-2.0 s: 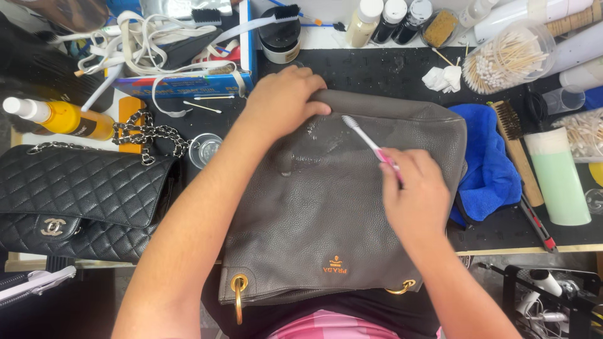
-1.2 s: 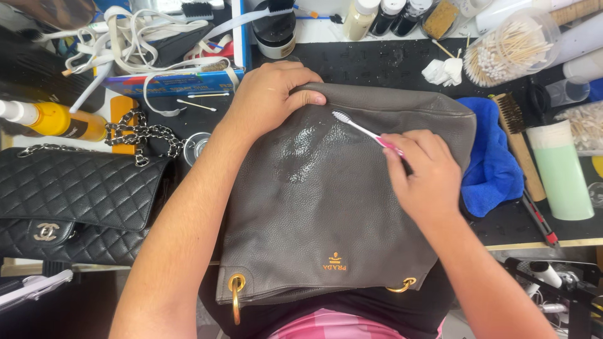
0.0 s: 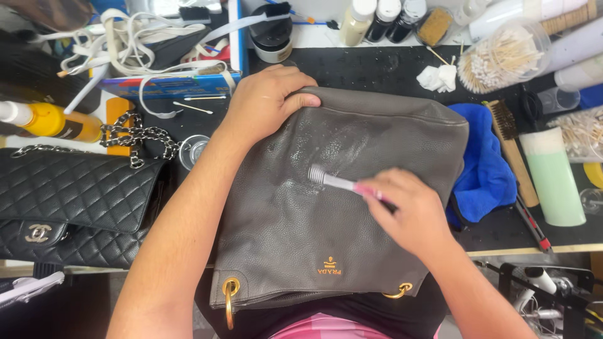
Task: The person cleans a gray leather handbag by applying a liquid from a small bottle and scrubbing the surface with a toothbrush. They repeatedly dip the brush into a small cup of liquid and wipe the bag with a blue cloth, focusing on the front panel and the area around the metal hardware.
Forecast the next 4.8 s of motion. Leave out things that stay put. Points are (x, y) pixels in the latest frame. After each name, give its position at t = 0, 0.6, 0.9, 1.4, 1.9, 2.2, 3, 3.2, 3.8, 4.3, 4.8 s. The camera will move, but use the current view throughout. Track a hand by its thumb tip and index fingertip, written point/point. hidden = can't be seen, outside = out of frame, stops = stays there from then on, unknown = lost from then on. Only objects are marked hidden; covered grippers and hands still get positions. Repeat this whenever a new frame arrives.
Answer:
pink and white toothbrush: (359, 187) (345, 155) (340, 145) (385, 127) (393, 127) (406, 136) (398, 156) (402, 182) (336, 150) (315, 178) (341, 144)
left hand: (319, 102)/(312, 86) (319, 99)/(315, 85) (315, 96)/(314, 88) (304, 73)/(310, 82) (310, 86)/(312, 83) (311, 87)/(312, 83) (309, 82)/(311, 78) (308, 82)/(310, 78) (261, 108)/(266, 88) (252, 122)/(255, 97) (258, 119)/(260, 94)
right hand: (380, 190)/(375, 178) (359, 170)/(357, 161) (349, 159)/(345, 151) (392, 138)/(388, 131) (400, 138)/(399, 129) (414, 147)/(411, 138) (404, 175)/(401, 165) (406, 186)/(401, 175) (349, 163)/(347, 151) (332, 182)/(328, 170) (341, 160)/(337, 148)

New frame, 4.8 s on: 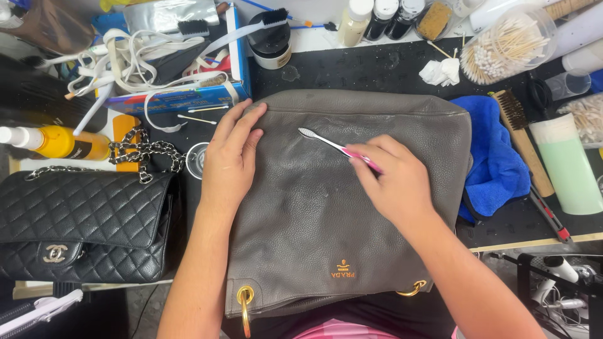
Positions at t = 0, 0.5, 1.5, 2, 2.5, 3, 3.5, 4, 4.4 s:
pink and white toothbrush: (345, 150) (317, 168) (361, 163) (333, 169) (376, 179) (339, 161) (327, 157) (498, 118) (491, 103)
small clear plastic cup: (197, 160) (235, 128) (317, 58) (326, 59) stops
left hand: (261, 131)/(262, 107) (227, 148)/(234, 116) (306, 76)/(321, 32) (332, 82)/(327, 33) (300, 205)/(305, 207) (339, 311)/(345, 297) (298, 299)/(316, 299) (323, 332)/(332, 299) (326, 308)/(327, 266)
right hand: (346, 166)/(341, 154) (331, 180)/(326, 170) (376, 176)/(373, 165) (351, 177)/(347, 167) (377, 192)/(373, 180) (352, 174)/(347, 163) (330, 175)/(325, 165) (515, 147)/(517, 137) (505, 128)/(505, 122)

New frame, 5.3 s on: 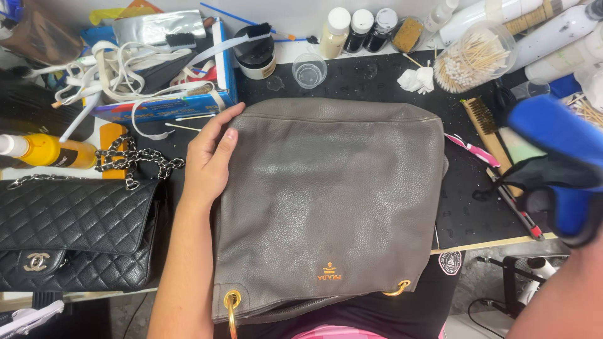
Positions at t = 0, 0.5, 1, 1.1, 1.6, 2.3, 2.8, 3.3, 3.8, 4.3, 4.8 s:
blue microfiber cloth: (556, 160) (320, 144) (269, 190) (302, 201) (272, 132) (366, 163) (277, 147) (370, 227) (386, 228) stops
left hand: (236, 131)/(239, 108) (233, 131)/(233, 109) (232, 129)/(233, 108) (231, 129)/(233, 108) (173, 133)/(231, 106) (215, 129)/(235, 104) (210, 131)/(233, 103) (326, 191)/(327, 140) (349, 189)/(357, 139) (296, 201)/(271, 147) (337, 183)/(327, 122)
right hand: (559, 183)/(571, 168) (297, 183)/(309, 135) (275, 233)/(263, 199) (297, 232)/(298, 199) (243, 182)/(267, 120) (337, 220)/(337, 179) (271, 212)/(251, 179) (400, 239)/(388, 223) (417, 210)/(405, 205) stops

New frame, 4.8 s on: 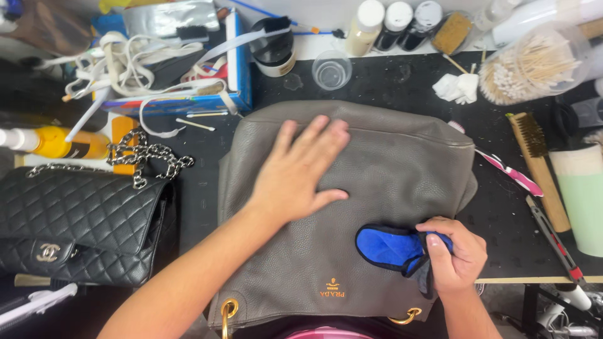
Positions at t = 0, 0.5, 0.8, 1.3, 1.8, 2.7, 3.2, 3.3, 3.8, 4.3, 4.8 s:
gray leather Prada handbag: (341, 213) (341, 213) (341, 213) (335, 230) (320, 240) (327, 231) (331, 248) (331, 251) (333, 251) (324, 246) (324, 246)
blue microfiber cloth: (398, 248) (394, 247) (423, 226) (439, 245) (375, 177) (481, 276) (471, 244) (461, 248) (401, 230) (447, 182) (396, 127)
left hand: (348, 199)/(342, 132) (258, 234)/(210, 186) (243, 259)/(200, 219) (243, 294)/(239, 264) outside/(312, 308) (229, 266)/(203, 231) (250, 278)/(220, 229) (269, 228)/(252, 187) (297, 135)/(278, 140) (340, 198)/(333, 152) (357, 214)/(354, 156)
right hand: (431, 233)/(424, 225) (430, 231)/(427, 222) (445, 200)/(477, 178) (453, 193)/(479, 167) (348, 143)/(344, 99) (485, 236)/(496, 224) (467, 212)/(479, 184) (457, 212)/(469, 184) (380, 194)/(389, 163) (472, 133)/(470, 136) (401, 138)/(411, 104)

